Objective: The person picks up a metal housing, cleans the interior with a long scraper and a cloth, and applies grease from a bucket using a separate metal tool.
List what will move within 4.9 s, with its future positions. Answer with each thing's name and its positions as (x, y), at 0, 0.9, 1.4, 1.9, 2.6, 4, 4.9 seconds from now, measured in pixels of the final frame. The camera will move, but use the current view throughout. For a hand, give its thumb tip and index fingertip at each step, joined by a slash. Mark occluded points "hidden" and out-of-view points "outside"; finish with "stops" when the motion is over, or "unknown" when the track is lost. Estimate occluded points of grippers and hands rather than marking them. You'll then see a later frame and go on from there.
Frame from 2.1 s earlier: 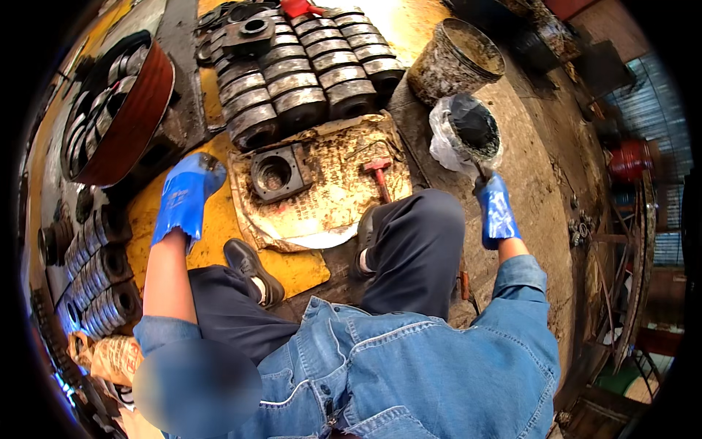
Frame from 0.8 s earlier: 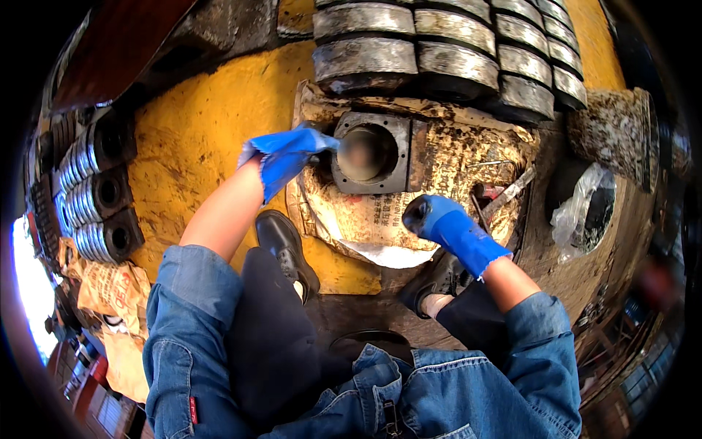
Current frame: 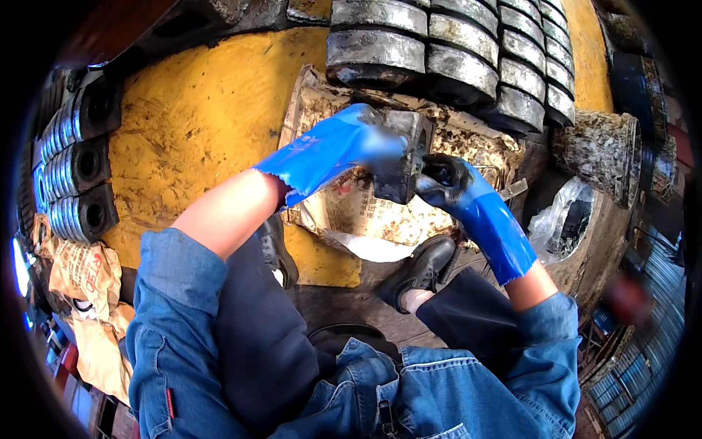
square metal bearing housing: (399, 156) (190, 153) (136, 180) (150, 171) (121, 160) (100, 151) (95, 166)
left hand: (405, 160)/(395, 148) (200, 156)/(214, 143) (150, 195)/(161, 178) (172, 160)/(182, 147) (143, 157)/(146, 143) (114, 156)/(88, 157) (117, 163)/(128, 157)
right hand: (418, 190)/(424, 165) (217, 155)/(219, 142) (234, 124)/(230, 108) (316, 154)/(330, 157) (326, 157)/(338, 151) (343, 165)/(346, 160) (344, 164)/(350, 163)

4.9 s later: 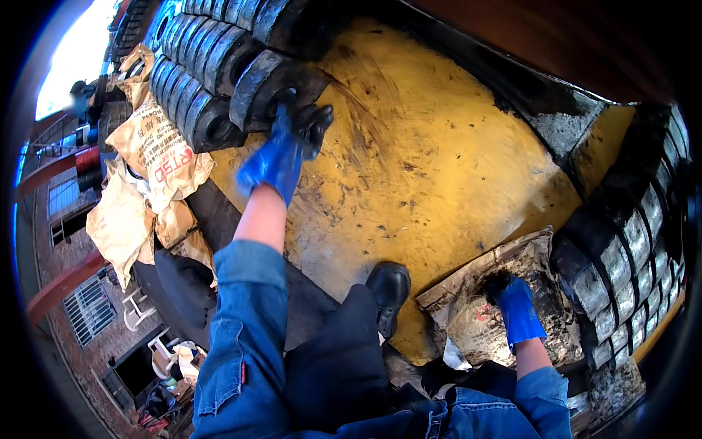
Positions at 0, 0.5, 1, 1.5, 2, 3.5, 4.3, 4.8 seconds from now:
square metal bearing housing: (274, 92) (265, 77) (261, 78) (261, 78) hidden hidden hidden hidden
square metal bearing housing: hidden hidden hidden (598, 352) (598, 352) (598, 351) (575, 372) (551, 401)
left hand: (298, 102)/(313, 103) (279, 81)/(286, 75) (300, 92)/(319, 96) (423, 156)/(425, 163) unknown
right hand: (489, 285)/(491, 285) (489, 287)/(492, 292) (489, 279)/(496, 277) (489, 316)/(487, 310) (496, 426)/(505, 417) (591, 329)/(584, 335) (558, 375)/(566, 364) (535, 410)/(546, 393)

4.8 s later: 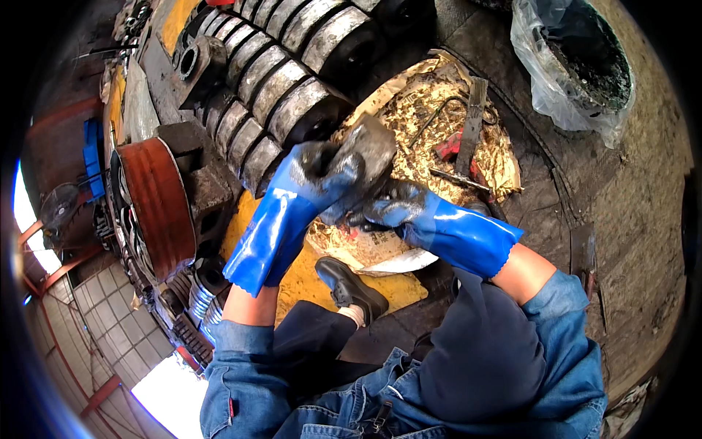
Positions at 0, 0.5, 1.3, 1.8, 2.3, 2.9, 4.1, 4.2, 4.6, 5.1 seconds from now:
square metal bearing housing: (360, 167) (345, 200) (326, 187) stops
long flat metal scraper: (472, 126) (472, 126) (472, 126) (472, 126) (320, 166) (288, 218) hidden hidden hidden hidden
thin metal punch: (458, 180) (458, 180) (458, 180) (423, 154) (298, 186) (260, 225) (288, 173) (289, 175) (293, 171) (283, 177)
red hammer with black grip: (472, 167) (472, 167) (472, 167) (472, 167) (472, 167) (495, 154) (347, 157) (262, 196) (251, 215) (254, 208)
left hand: (357, 172)/(342, 151) (327, 197)/(325, 192) (236, 299)/(241, 285) (347, 206)/(342, 169) (282, 214)/(291, 191) (260, 255)/(265, 240) (290, 206)/(284, 193) (294, 205)/(289, 195) (300, 196)/(298, 185) (288, 200)/(287, 192)
right hand: (373, 194)/(355, 178) (334, 235)/(324, 226) (497, 184)/(498, 174) (458, 163)/(460, 153) (467, 164)/(477, 157) (498, 161)/(503, 155) (341, 194)/(372, 184) (259, 243)/(310, 225) (252, 248)/(297, 234) (260, 235)/(295, 236)

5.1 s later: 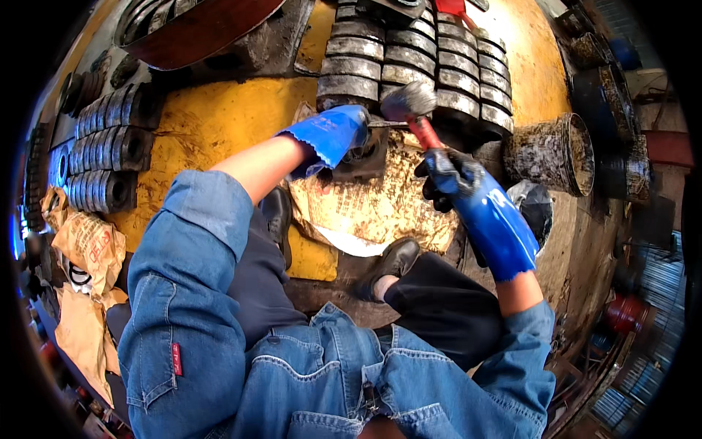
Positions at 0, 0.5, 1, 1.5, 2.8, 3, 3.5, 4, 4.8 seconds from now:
square metal bearing housing: (361, 155) (361, 155) (361, 155) (361, 155) (361, 155) (361, 155) (361, 155) (358, 149) (361, 169)
long flat metal scraper: hidden hidden hidden hidden (382, 164) (378, 168) (355, 154) (358, 175) (502, 262)
thin metal punch: (386, 124) (370, 164) (360, 178) hidden (457, 172) (452, 184) (425, 158) (441, 175) hidden
red hammer with black grip: (426, 134) (426, 166) (440, 206) hidden (434, 213) stops
left hand: (365, 136)/(362, 130) (340, 172)/(338, 163) (332, 178)/(327, 167) (368, 171)/(363, 159) (318, 120)/(320, 113) (322, 121)/(328, 120) (326, 122)/(329, 118) (352, 140)/(350, 123) (342, 177)/(337, 175)
right hand: (432, 152)/(417, 168) (428, 182)/(426, 192) (440, 210)/(453, 200) (404, 172)/(399, 165) (436, 175)/(431, 177) (430, 186)/(426, 186) (413, 168)/(411, 166) (429, 185)/(426, 185) (499, 281)/(503, 274)

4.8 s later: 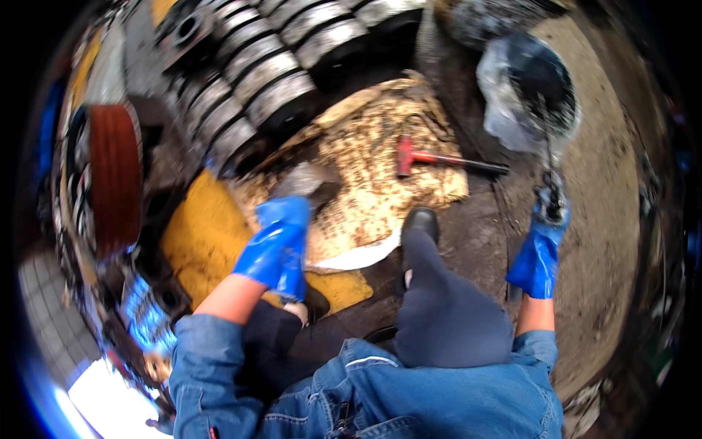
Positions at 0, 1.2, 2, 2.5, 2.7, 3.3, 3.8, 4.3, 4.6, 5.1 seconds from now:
square metal bearing housing: (307, 188) (299, 209) stops
long flat metal scraper: (547, 143) (314, 169) (291, 147) (200, 140) (274, 161) (229, 206) (218, 229) (200, 255) (186, 233) (213, 239)
thin metal punch: hidden (337, 120) (342, 88) (342, 104) (342, 113) (344, 153) (316, 171) (283, 245) (272, 274) (322, 291)
thin dark ring: hidden (301, 176) (239, 167) (135, 207) (172, 174) (145, 211) (145, 224) (158, 204) (151, 219) (166, 254)
left hand: (294, 214)/(291, 213) (287, 192)/(290, 195) (255, 184)/(251, 175) (153, 222)/(148, 202) (180, 192)/(173, 181) (174, 233)/(175, 217) (162, 249)/(166, 238) (163, 219)/(171, 205) (155, 234)/(165, 218) (162, 270)/(177, 250)
right hand: (549, 185)/(549, 171) (327, 139)/(333, 149) (313, 119)/(316, 131) (311, 112)/(288, 125) (338, 139)/(315, 132) (305, 199)/(293, 195) (280, 213)/(272, 215) (263, 261)/(235, 243) (287, 278)/(235, 246) (336, 261)/(272, 258)

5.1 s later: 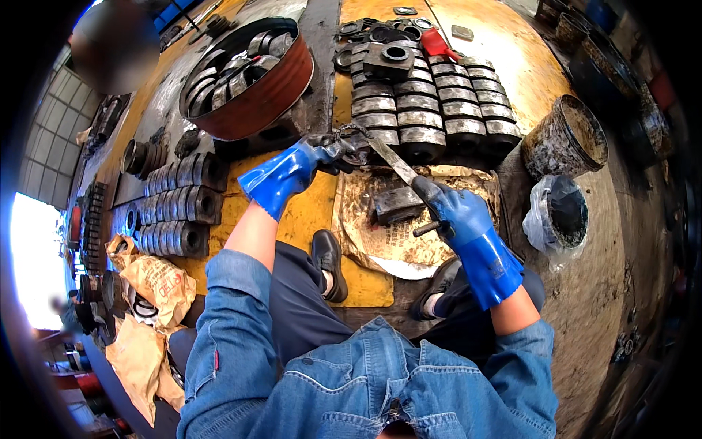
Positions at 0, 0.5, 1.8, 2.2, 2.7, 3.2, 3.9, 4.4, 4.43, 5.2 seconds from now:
long flat metal scraper: (393, 160) (387, 181) (383, 149) (495, 114) (548, 254) (559, 192) (409, 114) (424, 130) (424, 130) (381, 167)
thin metal punch: (428, 228) (442, 249) (414, 203) (547, 145) (538, 284) (539, 201) (496, 190) (453, 181) (453, 181) (432, 234)
thin dark ring: (352, 143) (349, 178) (362, 139) (343, 133) (367, 140) (381, 111) (371, 148) (389, 113) (389, 113) (358, 161)
left hand: (345, 147)/(354, 149) (334, 169)/(339, 173) (357, 150)/(355, 150) (357, 149)/(362, 145) (351, 147)/(362, 140) (352, 126)/(365, 127) (376, 130)/(392, 135) (384, 135)/(385, 121) (381, 136)/(383, 123) (357, 157)/(360, 149)
right hand: (443, 218)/(427, 188) (450, 216)/(424, 195) (415, 197)/(407, 165) (531, 162)/(521, 153) (547, 273)/(544, 265) (562, 192)/(547, 194) (479, 137)/(473, 144) (461, 131)/(448, 139) (462, 131)/(448, 139) (426, 211)/(414, 182)

